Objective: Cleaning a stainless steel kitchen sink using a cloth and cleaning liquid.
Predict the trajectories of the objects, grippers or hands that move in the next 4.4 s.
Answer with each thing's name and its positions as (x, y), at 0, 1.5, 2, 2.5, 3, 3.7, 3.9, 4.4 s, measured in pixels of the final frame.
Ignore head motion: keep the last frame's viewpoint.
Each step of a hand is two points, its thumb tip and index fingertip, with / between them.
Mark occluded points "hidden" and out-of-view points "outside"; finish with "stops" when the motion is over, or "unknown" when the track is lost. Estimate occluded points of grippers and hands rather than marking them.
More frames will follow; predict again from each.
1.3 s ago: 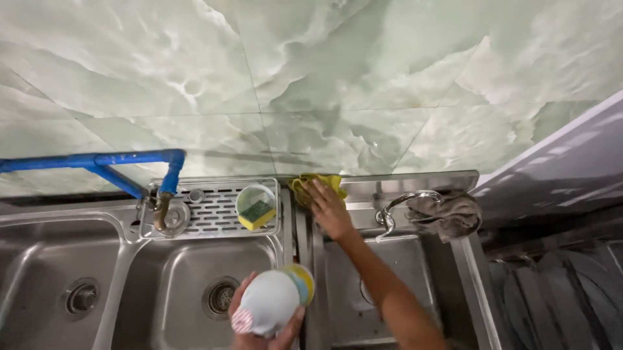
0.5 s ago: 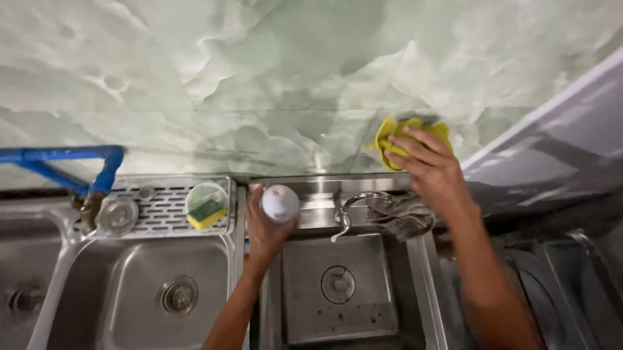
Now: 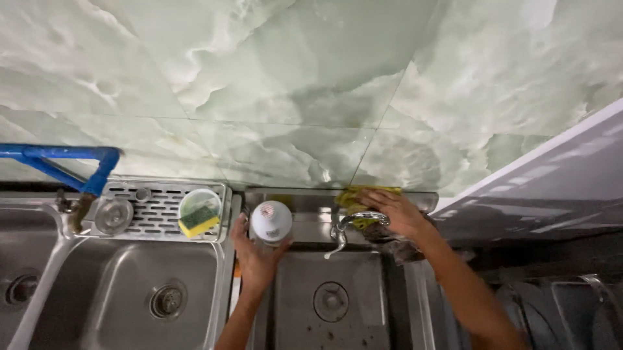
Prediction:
yellow cloth: (366, 204) (430, 210) (407, 214) (391, 225) (405, 234) (358, 248) (353, 304) (307, 249)
gray-brown rag: (404, 245) hidden (373, 311) (324, 323) (307, 336) (280, 337) (272, 338) (258, 340)
left hand: (287, 239)/(241, 216) (460, 272)/(456, 264) (359, 318)/(358, 295) (306, 336)/(302, 324) (292, 324)/(291, 316) unknown
right hand: (374, 225)/(366, 199) (420, 221)/(423, 199) (427, 222)/(433, 210) (370, 235)/(391, 227) (381, 234)/(406, 224) (355, 268)/(353, 255) (358, 291)/(353, 282) (297, 263)/(297, 248)

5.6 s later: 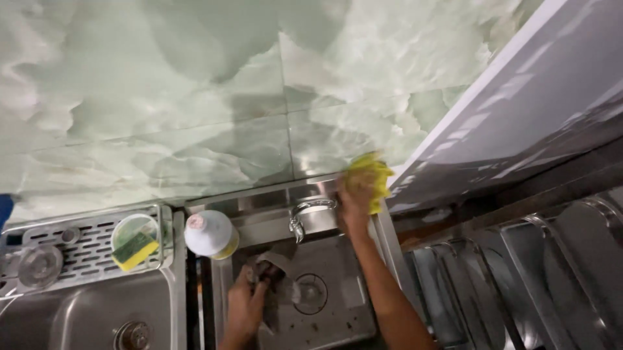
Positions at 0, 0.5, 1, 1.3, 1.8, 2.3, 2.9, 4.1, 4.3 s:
yellow cloth: (368, 180) (403, 208) (387, 289) (369, 240) outside outside (238, 325) (253, 315) (247, 315)
gray-brown rag: (274, 280) (358, 228) (362, 200) (349, 210) stops
left hand: (263, 281)/(253, 268) (348, 247)/(364, 227) (363, 224)/(364, 197) (301, 287)/(299, 277) (188, 328)/(199, 320) outside/(172, 349) outside/(173, 338) outside/(178, 340) outside/(180, 341)
right hand: (354, 199)/(350, 180) (423, 213)/(423, 198) (380, 305)/(390, 273) (363, 257)/(374, 231) outside outside/(247, 336) (244, 323)/(246, 322) (247, 297)/(238, 307) (245, 297)/(228, 309)

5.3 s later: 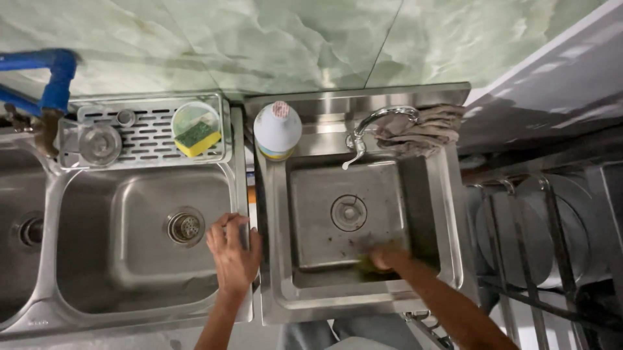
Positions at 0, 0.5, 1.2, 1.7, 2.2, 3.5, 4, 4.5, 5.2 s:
yellow cloth: (375, 264) (317, 221) (345, 190) (308, 195) (383, 182) (380, 169) (396, 165) (324, 169) (341, 169)
right hand: (365, 251)/(365, 248) (314, 241)/(314, 229) (326, 190)/(328, 182) (295, 202)/(294, 183) (361, 179)/(360, 170) (400, 157)/(390, 152) (392, 160)/(404, 149) (317, 171)/(323, 163) (347, 156)/(344, 151)

